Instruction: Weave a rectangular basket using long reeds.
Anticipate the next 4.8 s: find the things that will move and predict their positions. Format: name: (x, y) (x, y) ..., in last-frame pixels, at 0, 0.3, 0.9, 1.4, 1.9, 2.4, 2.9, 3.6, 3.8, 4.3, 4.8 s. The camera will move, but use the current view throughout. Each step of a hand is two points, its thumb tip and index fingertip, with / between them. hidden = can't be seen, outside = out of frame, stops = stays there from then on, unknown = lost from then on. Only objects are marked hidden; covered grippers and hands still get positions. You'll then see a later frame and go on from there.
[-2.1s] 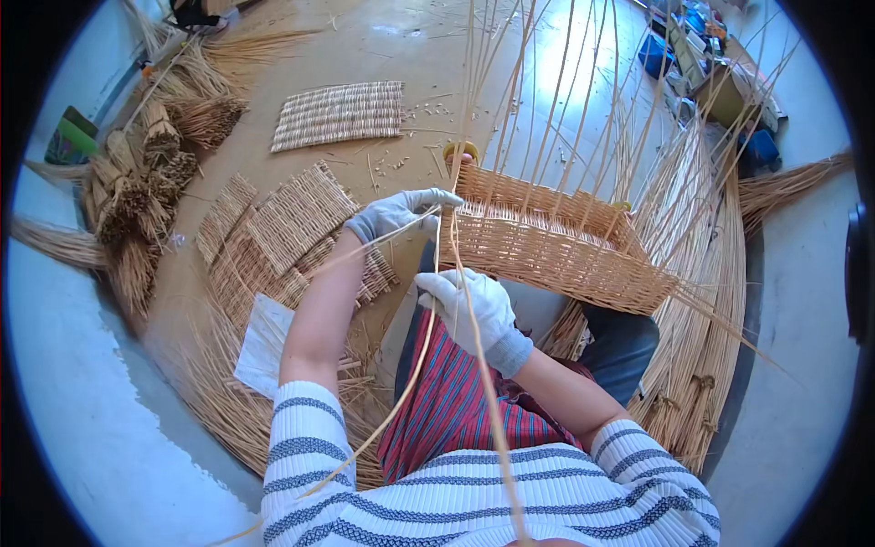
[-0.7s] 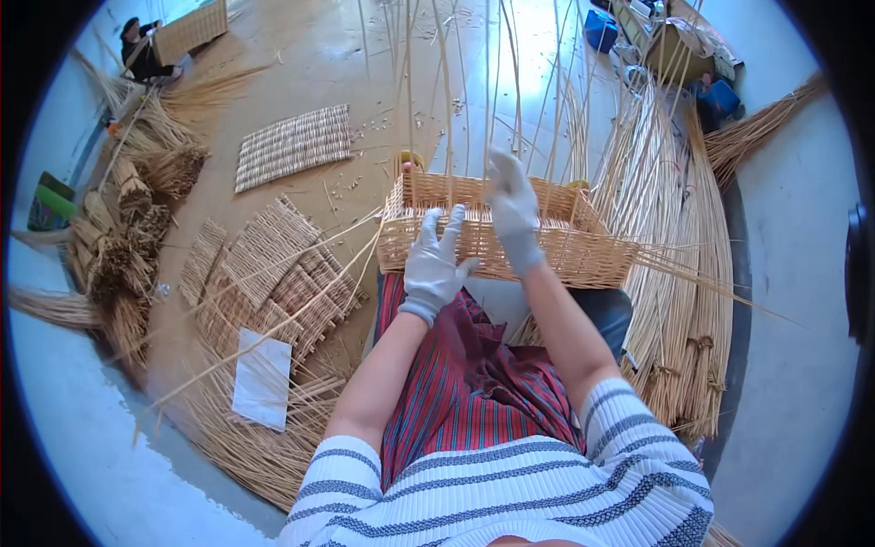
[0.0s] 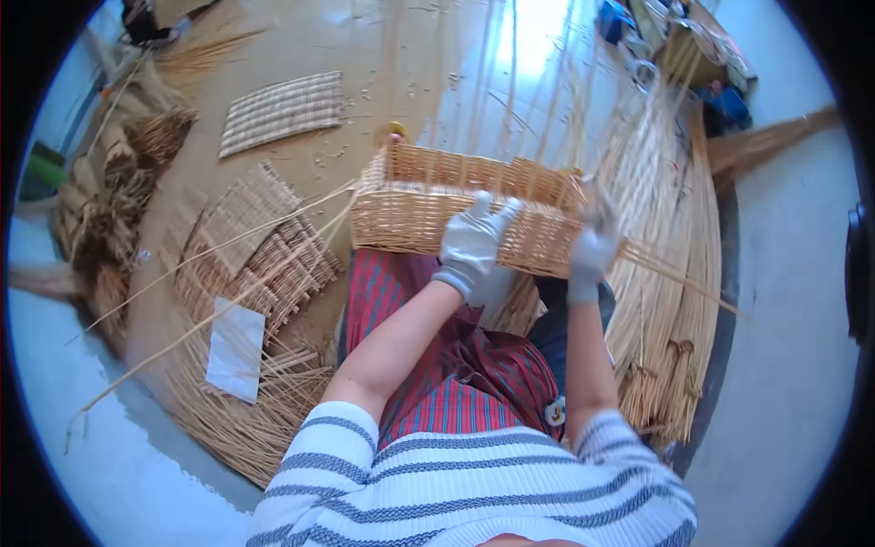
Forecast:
long weaving reed: (219, 312) (219, 312) (218, 312) (233, 192) (379, 219) (412, 147) (554, 217) hidden hidden hidden hidden
left hand: (493, 235)/(512, 202) (421, 235)/(421, 217) (373, 209)/(340, 176) (369, 177)/(371, 180) (384, 203)/(371, 187) (413, 232)/(411, 186) (469, 234)/(484, 196) (349, 200)/(363, 184) (357, 198)/(368, 192) (367, 189)/(360, 186) (437, 220)/(448, 188)
right hand: (574, 208)/(586, 183) (421, 264)/(407, 246) (387, 224)/(377, 220) (360, 136)/(351, 133) (475, 193)/(462, 192) (471, 132)/(492, 94) (541, 200)/(550, 166) (325, 257)/(324, 242) (393, 232)/(386, 216) (459, 185)/(471, 167) (506, 213)/(513, 191)

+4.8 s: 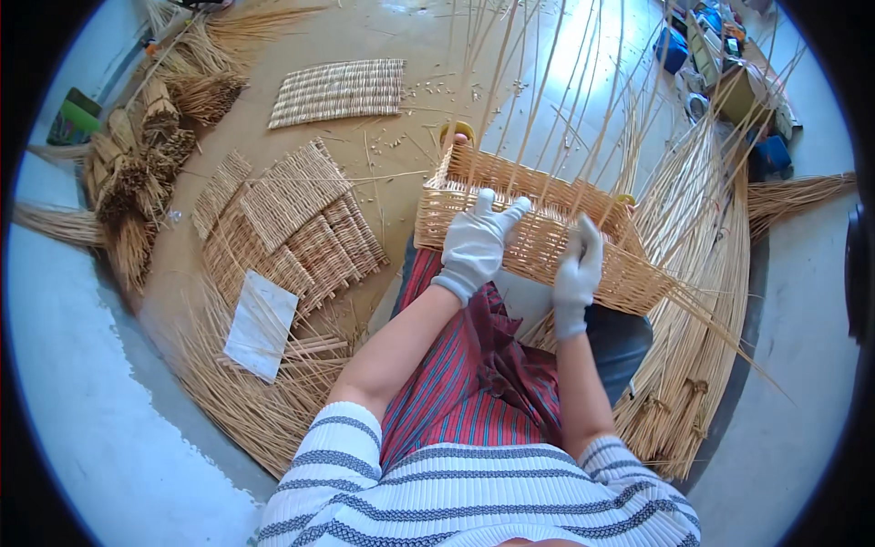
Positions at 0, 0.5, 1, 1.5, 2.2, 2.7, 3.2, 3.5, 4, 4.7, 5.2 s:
rectangular woven reed basket: (540, 226) (547, 231) (556, 230) (548, 231) (541, 230) (539, 231) (536, 219) (544, 213) (550, 193) (543, 233) (543, 233)
small blue and white tape measure: (581, 436) (581, 436) (581, 436) (581, 436) (581, 436) (581, 436) (581, 436) hidden hidden hidden (554, 362)
left hand: (503, 230)/(520, 201) (446, 199)/(436, 182) (472, 191)/(435, 188) (427, 188)/(433, 176) (443, 192)/(436, 180) (421, 199)/(452, 186) (416, 185)/(427, 169) (439, 188)/(440, 148) (431, 181)/(428, 140) (585, 418)/(597, 371) (571, 365)/(571, 363)
right hand: (572, 235)/(582, 214) (422, 251)/(426, 210) (514, 168)/(525, 143) (400, 203)/(404, 189) (497, 195)/(496, 192) (560, 215)/(561, 185) (514, 304)/(513, 270) (570, 413)/(587, 391) (556, 451)/(578, 429) (541, 412)/(565, 397) (652, 368)/(657, 358)

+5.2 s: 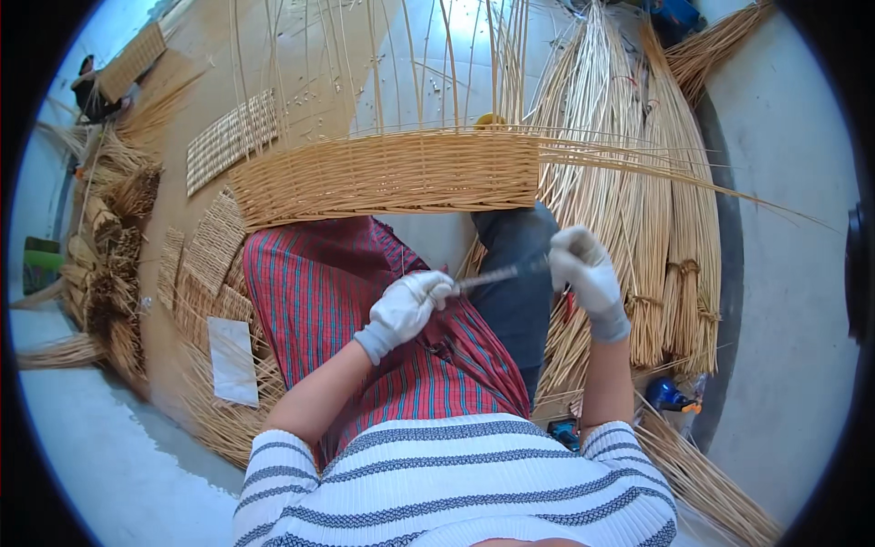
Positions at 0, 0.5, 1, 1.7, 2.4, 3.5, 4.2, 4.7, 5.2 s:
small blue and white tape measure: (440, 291) (456, 265) (466, 265) (467, 257) (410, 269) (420, 257) (369, 266) (381, 262) (373, 265)
red-handled pruning shears: (569, 301) (582, 286) (577, 285) (573, 286) (594, 293) (564, 254) (554, 250) stops
left hand: (450, 287)/(455, 285) (453, 220)/(465, 227) (457, 220)/(468, 225) (458, 215)/(466, 217) (401, 223)/(412, 229) (411, 216)/(422, 214) (358, 226)/(372, 229) (371, 222)/(384, 223) (361, 224)/(376, 226)
right hand: (557, 258)/(558, 244) (563, 283)/(577, 272) (561, 291)/(585, 269) (564, 303)/(594, 282) (585, 288)/(588, 285) (548, 258)/(552, 242) (535, 258)/(546, 240) stops

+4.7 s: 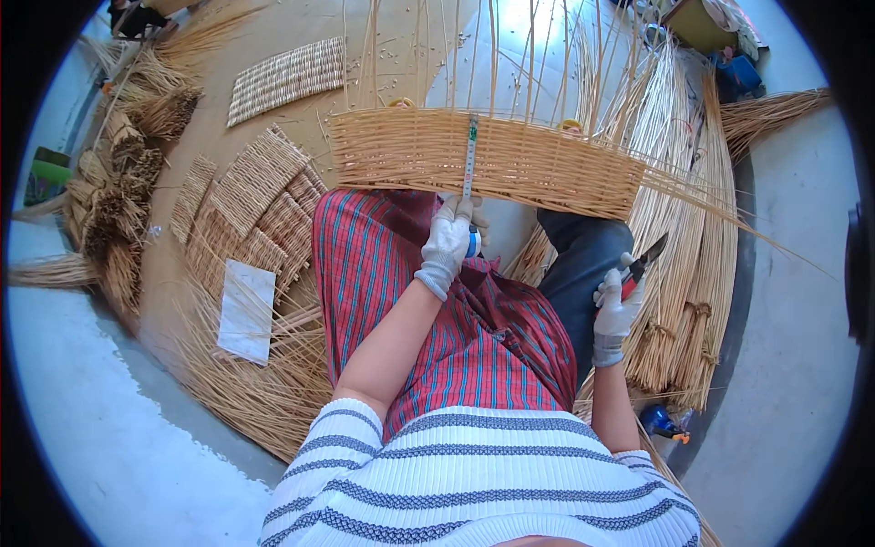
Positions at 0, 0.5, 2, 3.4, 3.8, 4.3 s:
small blue and white tape measure: (473, 242) (465, 243) (423, 238) (334, 128) stops
red-handled pruning shears: (637, 269) (636, 270) (639, 267) (461, 88) (430, 78) (463, 77)
left hand: (469, 200)/(479, 203) (460, 199)/(471, 204) (410, 197)/(421, 199) (335, 114)/(348, 117) stops
right hand: (615, 270)/(625, 256) (614, 270)/(625, 257) (615, 272)/(628, 256) (477, 101)/(470, 82) (455, 93)/(443, 67) (492, 88)/(479, 67)

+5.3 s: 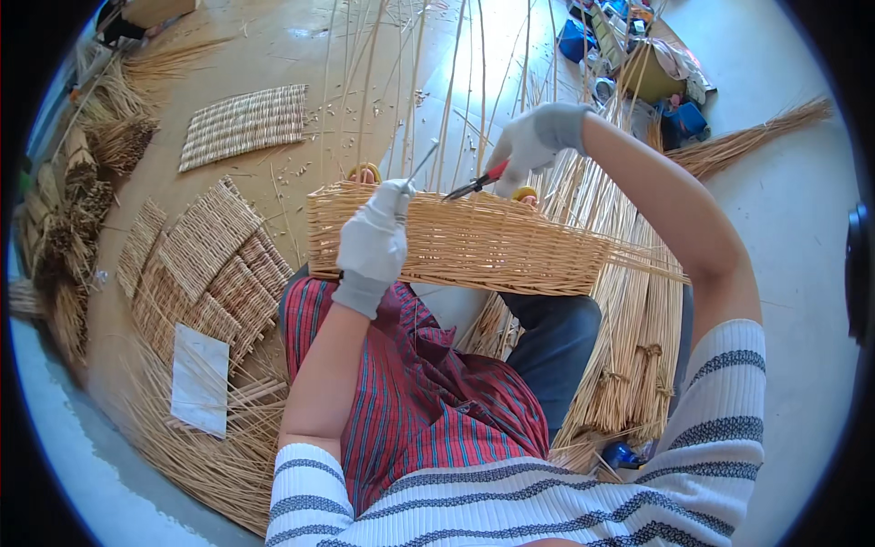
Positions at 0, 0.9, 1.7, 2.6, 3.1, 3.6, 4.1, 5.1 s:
small blue and white tape measure: (399, 212) (399, 228) (473, 278) (466, 332) (444, 326) (447, 327) (422, 324) (368, 194)
red-handled pruning shears: (479, 182) (421, 255) (586, 359) (588, 348) (583, 345) (581, 345) (578, 343) (455, 202)
left hand: (398, 198)/(402, 189) (417, 182)/(419, 181) (477, 232)/(487, 247) (464, 289)/(471, 290) (444, 285)/(450, 284) (442, 285)/(449, 284) (414, 279)/(423, 282) (371, 175)/(370, 180)
right hand: (503, 199)/(497, 177) (448, 247)/(445, 218) (562, 359)/(554, 366) (573, 349)/(558, 359) (571, 347)/(556, 355) (568, 346)/(551, 354) (563, 346)/(549, 351) (470, 229)/(484, 187)

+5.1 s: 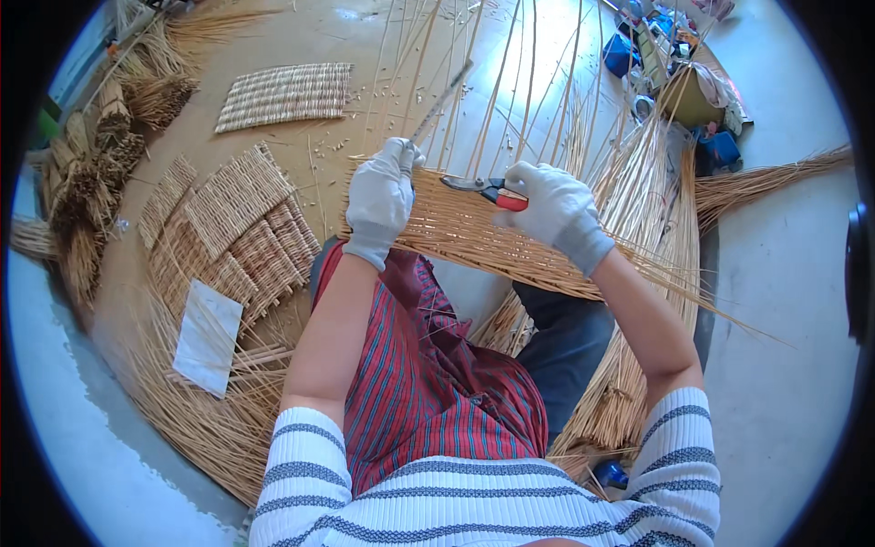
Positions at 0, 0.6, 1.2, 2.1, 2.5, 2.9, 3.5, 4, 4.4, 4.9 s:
small blue and white tape measure: (407, 171) (412, 164) (411, 183) (427, 207) (439, 280) (432, 296) (482, 316) (507, 323) (504, 324) (478, 316)
red-handled pruning shears: (491, 190) (496, 180) (554, 171) (573, 205) (695, 219) (373, 459) (595, 375) (596, 376) (597, 372) (598, 368)
left hand: (413, 153)/(410, 158) (415, 155)/(411, 157) (413, 157)/(417, 155) (420, 162)/(429, 163) (437, 233)/(446, 244) (434, 256)/(441, 258) (492, 271)/(496, 281) (516, 284)/(519, 286) (513, 283)/(516, 287) (487, 277)/(493, 277)
right hand: (502, 218)/(520, 180) (508, 201)/(527, 173) (567, 198)/(577, 190) (591, 224)/(595, 211) (666, 217)/(664, 224) (419, 442)/(407, 427) (574, 377)/(568, 386) stops

